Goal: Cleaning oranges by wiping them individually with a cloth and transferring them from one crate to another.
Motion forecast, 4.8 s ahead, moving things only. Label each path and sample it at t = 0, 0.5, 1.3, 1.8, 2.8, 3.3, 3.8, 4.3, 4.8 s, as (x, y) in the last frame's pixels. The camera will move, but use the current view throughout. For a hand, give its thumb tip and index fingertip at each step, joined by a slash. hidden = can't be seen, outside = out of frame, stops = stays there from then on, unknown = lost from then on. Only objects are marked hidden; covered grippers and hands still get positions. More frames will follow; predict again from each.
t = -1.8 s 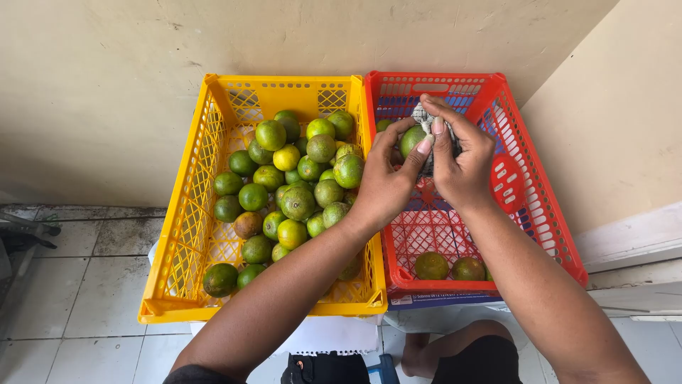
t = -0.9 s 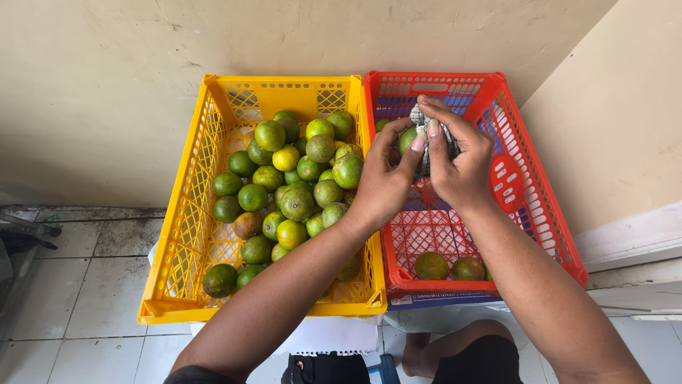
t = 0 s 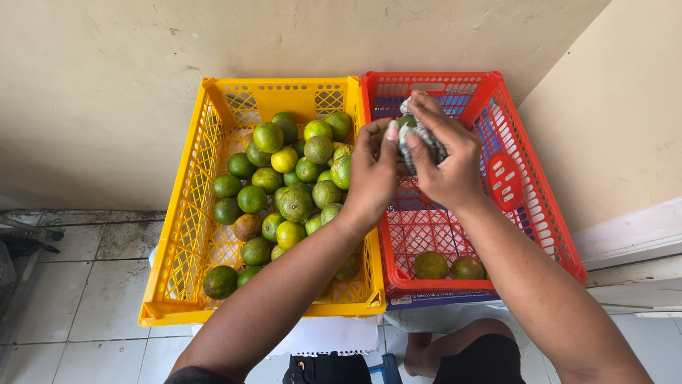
checkered cloth: (422, 139) (424, 142) (422, 145) (405, 139) (408, 191) (430, 185) (434, 173) (433, 188) (416, 189)
dark green orange: (406, 128) (405, 128) (409, 141) (354, 112) (294, 163) (272, 182) stops
olive-green orange: hidden hidden hidden hidden (433, 136) (433, 136) (430, 148) (439, 164) (409, 139)
left hand: (392, 130)/(394, 120) (383, 125)/(395, 120) (417, 140)/(418, 119) (340, 99)/(340, 87) (318, 146)/(302, 142) (379, 153)/(359, 136) (397, 161)/(375, 146) (398, 163)/(376, 146) (415, 133)/(394, 129)
right hand: (412, 133)/(408, 104) (409, 136)/(412, 102) (429, 120)/(411, 105) (430, 116)/(422, 116) (409, 201)/(416, 182) (440, 182)/(432, 140) (447, 160)/(433, 149) (432, 182)/(440, 156) (405, 167)/(393, 118)

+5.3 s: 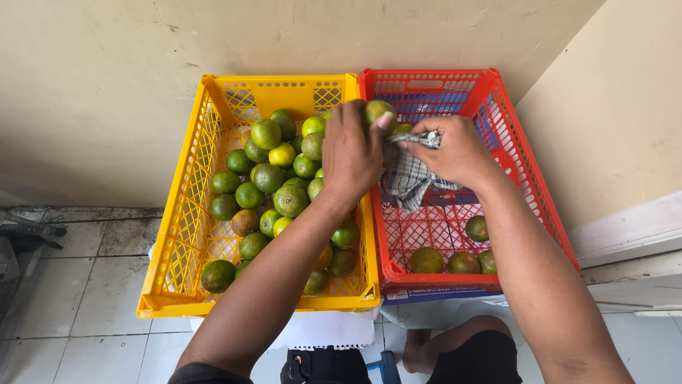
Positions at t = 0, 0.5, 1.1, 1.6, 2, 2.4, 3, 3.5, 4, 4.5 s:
checkered cloth: (413, 173) (423, 146) (400, 120) (412, 141) (407, 134) (400, 122) (418, 149) stops
olive-green orange: (378, 116) (404, 132) (410, 142) (403, 127) (388, 117) (384, 113) (404, 120) (402, 123) stops
left hand: (386, 117)/(365, 105) (398, 118)/(396, 114) (407, 125)/(407, 130) (414, 126)/(401, 109) (395, 118)/(378, 99) (388, 116)/(383, 90) (409, 126)/(405, 97) (404, 123)/(400, 102) (403, 122)/(395, 104) (389, 113)/(395, 103)
right hand: (407, 145)/(410, 137) (434, 110)/(421, 125) (424, 118)/(396, 94) (428, 106)/(399, 125) (404, 128)/(400, 103) (399, 130)/(394, 106) (435, 117)/(421, 132) (427, 120)/(413, 132) (422, 118)/(408, 131) (422, 111)/(411, 139)

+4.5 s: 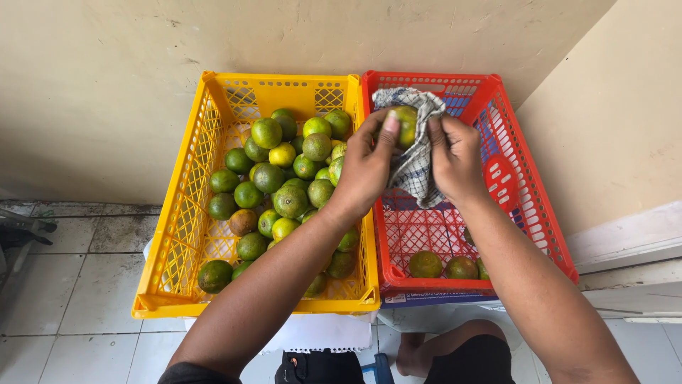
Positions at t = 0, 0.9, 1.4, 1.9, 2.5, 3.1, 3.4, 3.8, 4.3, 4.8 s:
left hand: (394, 117)/(398, 107) (395, 119)/(396, 104) (400, 127)/(398, 104) (404, 125)/(399, 100) (407, 132)/(404, 103) (378, 116)/(387, 106) (390, 119)/(402, 110) (387, 113)/(400, 110) (392, 114)/(391, 101) (390, 121)/(394, 108)
right hand: (426, 116)/(415, 143) (426, 121)/(422, 134) (429, 119)/(431, 144) (416, 115)/(419, 133) (422, 120)/(418, 140) (423, 116)/(424, 139) (428, 121)/(427, 145) (421, 122)/(424, 143) stops

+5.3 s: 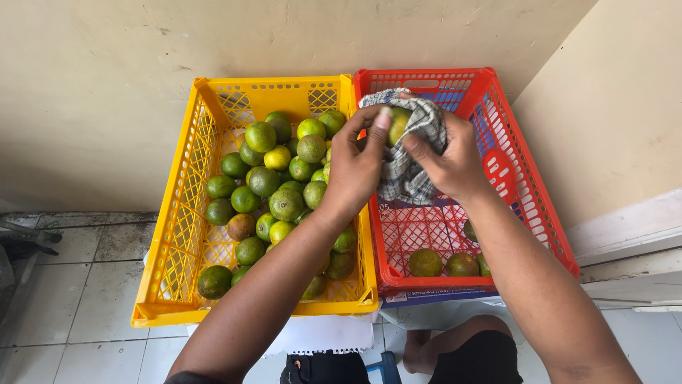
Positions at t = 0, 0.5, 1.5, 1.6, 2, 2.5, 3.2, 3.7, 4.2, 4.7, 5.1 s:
checkered cloth: (410, 149) (411, 134) (409, 153) (411, 156) (413, 142) (414, 154) (412, 152) (403, 163) (438, 143) (427, 160) (401, 169)
olive-green orange: (399, 125) (387, 121) (397, 127) (399, 126) (399, 123) (398, 125) (386, 126) (308, 113) (246, 103) (233, 125) (233, 125)
left hand: (385, 113)/(390, 102) (390, 118)/(386, 104) (381, 120)/(388, 113) (382, 118)/(391, 110) (402, 132)/(395, 107) (406, 133)/(404, 100) (392, 133)/(386, 106) (333, 143)/(323, 122) (283, 117)/(257, 89) (378, 169)/(375, 152) (351, 135)/(339, 134)
right hand: (405, 120)/(409, 140) (392, 144)/(404, 98) (396, 122)/(402, 127) (415, 103)/(415, 132) (425, 116)/(420, 143) (427, 117)/(417, 138) (408, 124)/(420, 149) (403, 129)/(417, 155) (457, 98)/(461, 119) (427, 149)/(431, 136) (404, 164)/(397, 147)

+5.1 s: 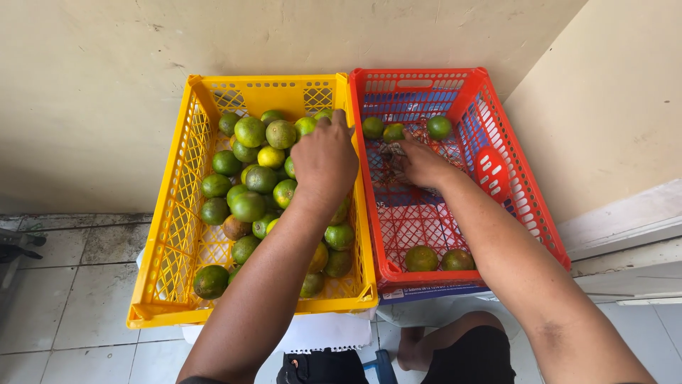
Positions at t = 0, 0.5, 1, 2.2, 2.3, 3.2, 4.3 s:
checkered cloth: (396, 165) (407, 186) (416, 189) (400, 175) (403, 178) (413, 163) (404, 154)
green-yellow orange: (394, 133) (387, 154) (392, 153) (362, 114) (368, 117) (394, 132) (387, 115)
left hand: (349, 131)/(337, 130) (361, 134)/(341, 132) (388, 141)/(368, 124) (373, 100)/(348, 107) (380, 102)/(352, 109) (407, 118)/(390, 118) (390, 110)/(389, 88)
right hand: (400, 160)/(392, 144) (395, 161)/(396, 144) (392, 169)/(400, 143) (413, 135)/(437, 106) (415, 142)/(422, 131) (413, 108)/(411, 106) (411, 128)/(402, 87)

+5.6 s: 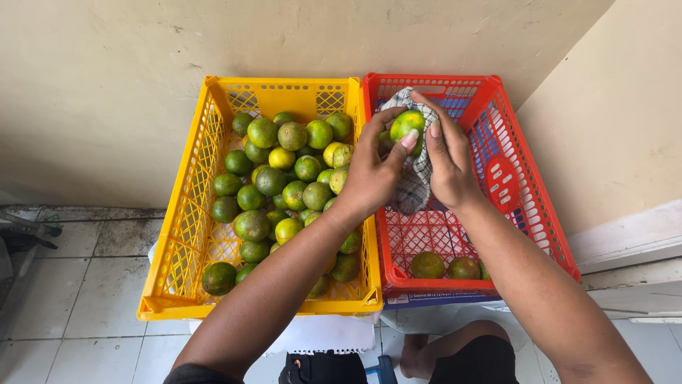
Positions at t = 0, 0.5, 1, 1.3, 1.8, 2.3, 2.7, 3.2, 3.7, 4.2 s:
checkered cloth: (411, 169) (412, 168) (413, 169) (394, 164) (403, 156) (401, 168) (414, 173) (416, 167) stops
green-yellow orange: (408, 129) (410, 129) (411, 126) (379, 111) (391, 123) (397, 121) (414, 126) (416, 127) (415, 137) (423, 134)
left hand: (413, 131)/(404, 105) (416, 135)/(404, 113) (403, 130)/(398, 101) (368, 110)/(371, 92) (370, 111)/(376, 106) (383, 108)/(400, 96) (410, 132)/(409, 94) (416, 132)/(414, 101) (420, 141)/(427, 110) (420, 144)/(414, 109)
right hand: (433, 128)/(414, 95) (435, 125)/(422, 88) (427, 112)/(398, 116) (397, 141)/(401, 98) (403, 142)/(406, 102) (391, 150)/(416, 95) (441, 122)/(424, 92) (447, 124)/(423, 92) (444, 122)/(418, 94) (459, 119)/(430, 89)

